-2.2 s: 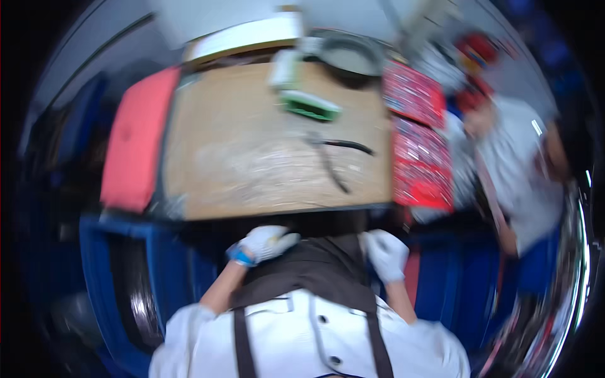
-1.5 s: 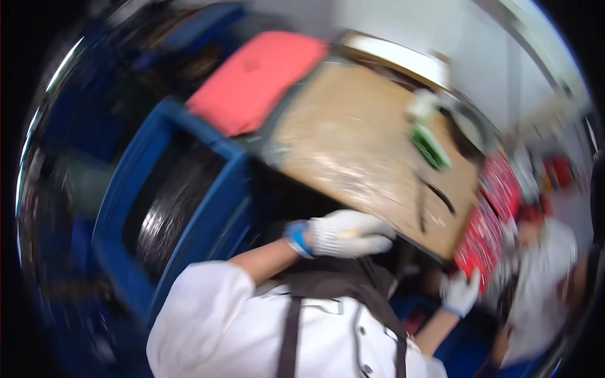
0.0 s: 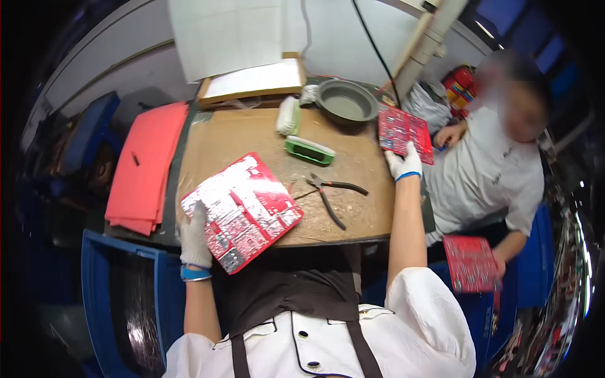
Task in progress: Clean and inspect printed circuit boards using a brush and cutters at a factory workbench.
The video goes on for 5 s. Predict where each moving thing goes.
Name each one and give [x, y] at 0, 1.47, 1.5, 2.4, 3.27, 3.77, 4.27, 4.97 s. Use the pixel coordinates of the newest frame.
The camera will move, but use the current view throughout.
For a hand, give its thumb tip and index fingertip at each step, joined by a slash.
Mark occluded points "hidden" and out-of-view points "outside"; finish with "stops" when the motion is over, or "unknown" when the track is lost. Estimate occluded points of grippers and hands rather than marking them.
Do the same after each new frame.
red printed circuit board: [243, 212] [259, 235] [260, 236] [292, 256] [253, 172] [235, 180] [274, 214] [286, 223]
red printed circuit board: [405, 133] [230, 136] stops
green scrub brush with white bristles: [310, 151] [310, 151] [310, 151] [342, 200] [317, 136] stops
left hand: [204, 196]/[204, 190] [210, 207]/[218, 202] [209, 209]/[218, 204] [233, 266]/[244, 260] [228, 223]/[217, 196] [189, 226]/[188, 204] [258, 256]/[237, 234] [229, 258]/[257, 246]
right hand: [417, 143]/[411, 140] [211, 142]/[198, 166] [213, 149]/[203, 171] [341, 212]/[341, 200] [322, 138]/[318, 133] [348, 145]/[337, 145] [326, 154]/[323, 150] [344, 208]/[348, 177]

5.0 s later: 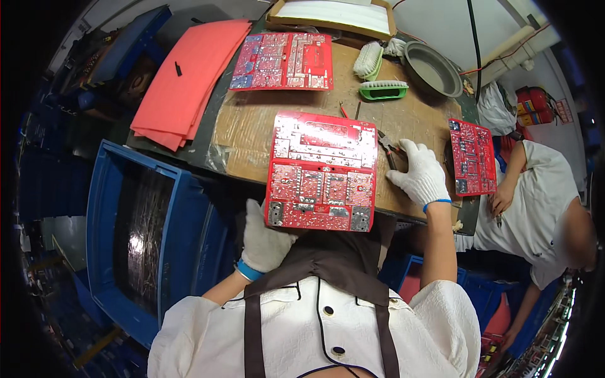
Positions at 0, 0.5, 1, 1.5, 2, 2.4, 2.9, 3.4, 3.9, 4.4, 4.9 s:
red printed circuit board: [322, 171] [330, 175] [331, 178] [333, 179] stops
black-handled cutters: [391, 153] [373, 180] [330, 174] [342, 172] [338, 172] [338, 171] [327, 173] [323, 176] [328, 176] [344, 174] [341, 173]
left hand: [252, 197]/[285, 189] [280, 214]/[299, 189] [293, 225]/[306, 187] [293, 226]/[309, 187] [292, 226]/[309, 188] [293, 226]/[311, 189] [294, 226]/[313, 190] [295, 227]/[313, 191] [298, 227]/[314, 191] stops
right hand: [388, 175]/[401, 145] [370, 202]/[378, 169] [331, 197]/[339, 163] [339, 196]/[348, 164] [340, 198]/[348, 167] [336, 199]/[344, 166] [332, 200]/[337, 166] [333, 199]/[338, 166] [336, 202]/[342, 168] [345, 198]/[355, 166] [339, 200]/[346, 167]

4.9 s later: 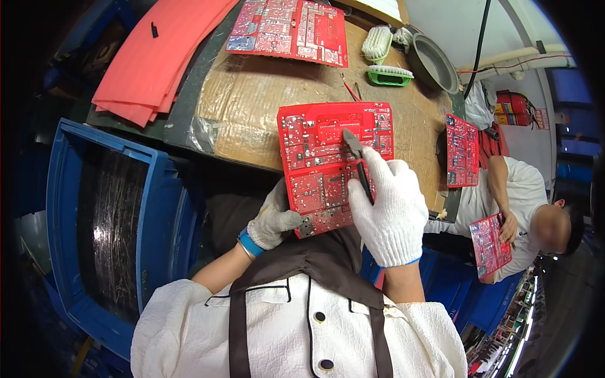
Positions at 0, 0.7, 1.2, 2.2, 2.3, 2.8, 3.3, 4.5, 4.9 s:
red printed circuit board: [337, 166] [337, 166] [335, 167] [299, 166] [289, 166] [266, 167] [375, 176] [466, 191] [465, 191]
black-handled cutters: [360, 162] [359, 163] [348, 166] [390, 213] [391, 213] [423, 214] [450, 217] [480, 202] [482, 199]
left hand: [303, 219]/[307, 175] [298, 217]/[306, 175] [302, 218]/[306, 178] [245, 183]/[268, 167] [232, 183]/[256, 165] [215, 184]/[235, 164] [344, 211]/[330, 163] [456, 216]/[450, 183] [456, 216]/[449, 184]
right hand: [349, 188]/[360, 154] [352, 189]/[365, 154] [348, 190]/[359, 156] [381, 229]/[396, 202] [383, 231]/[396, 206] [415, 228]/[428, 206] [442, 228]/[454, 209] [473, 211]/[485, 202] [476, 210]/[486, 198]

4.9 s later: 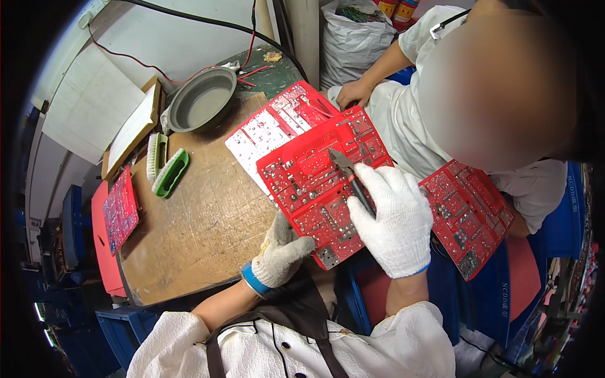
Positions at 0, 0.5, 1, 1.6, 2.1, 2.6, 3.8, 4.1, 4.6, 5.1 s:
red printed circuit board: [328, 185] [329, 189] [327, 195] [332, 192] [259, 247] [219, 278] [228, 276] [226, 276] [229, 274] [232, 272]
black-handled cutters: [352, 179] [354, 187] [350, 190] [367, 175] [289, 258] [226, 278] [204, 289] [202, 290] [204, 288] [214, 280]
left hand: [311, 244]/[303, 195] [312, 248]/[305, 199] [310, 252]/[306, 202] [313, 248]/[308, 199] [233, 299]/[242, 247] [191, 303]/[203, 283] [192, 297]/[219, 278] [191, 296]/[218, 277] [200, 293]/[215, 280] [198, 293]/[219, 277]
right hand: [353, 202]/[359, 170] [360, 209]/[366, 177] [357, 211]/[364, 180] [368, 200]/[373, 170] [293, 285]/[291, 247] [236, 295]/[224, 271] [215, 304]/[201, 282] [214, 309]/[199, 285] [215, 305]/[200, 282] [224, 301]/[212, 277]

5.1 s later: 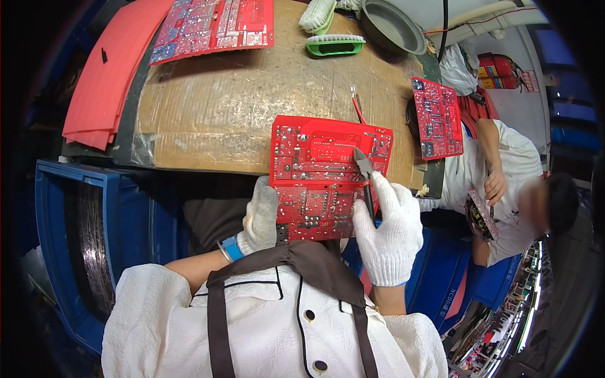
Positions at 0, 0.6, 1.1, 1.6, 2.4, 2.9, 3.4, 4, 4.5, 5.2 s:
red printed circuit board: [329, 180] [327, 177] [327, 177] [327, 178] [320, 151] [307, 131] [306, 134] [303, 134] stops
black-handled cutters: [367, 180] [359, 181] [370, 177] [369, 180] [379, 174] [333, 184] [321, 194] [298, 188] [294, 191] [335, 217]
left hand: [262, 186]/[282, 177] [261, 185]/[281, 175] [260, 184]/[283, 175] [261, 185]/[283, 173] [241, 112]/[268, 112] [231, 95]/[235, 84] [226, 103]/[228, 87] [226, 109]/[224, 92] [226, 117]/[219, 103] [215, 102]/[216, 90]
right hand: [358, 208]/[373, 177] [359, 205]/[372, 176] [362, 203]/[376, 174] [361, 203]/[375, 174] [371, 198]/[388, 170] [328, 206]/[340, 176] [318, 217]/[326, 185] [303, 213]/[305, 177] [298, 215]/[303, 179] [329, 240]/[341, 212]

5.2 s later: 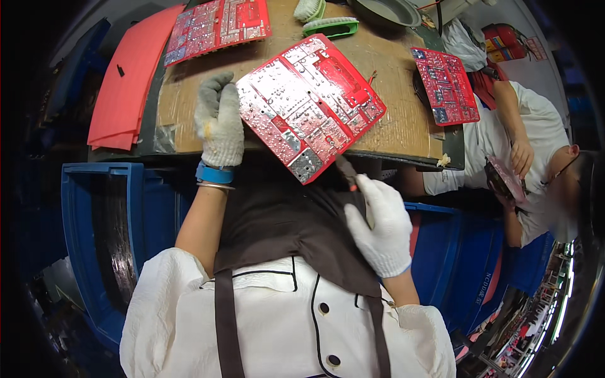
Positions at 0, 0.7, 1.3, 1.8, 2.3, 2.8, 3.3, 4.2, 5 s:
black-handled cutters: [354, 184] [358, 181] [348, 185] [351, 182] [351, 183] [357, 185] [353, 182] [347, 181] [390, 112]
left hand: [227, 88]/[227, 79] [220, 89]/[215, 80] [214, 93]/[210, 82] [215, 92]/[210, 83] [215, 93]/[211, 84] [214, 95]/[210, 85] stops
right hand: [349, 209]/[358, 177] [367, 199]/[364, 169] [361, 203]/[353, 174] [367, 197]/[354, 171] [366, 200]/[353, 174] [363, 203]/[360, 173] [361, 201]/[356, 170] [358, 202]/[351, 173] [387, 134]/[396, 107]

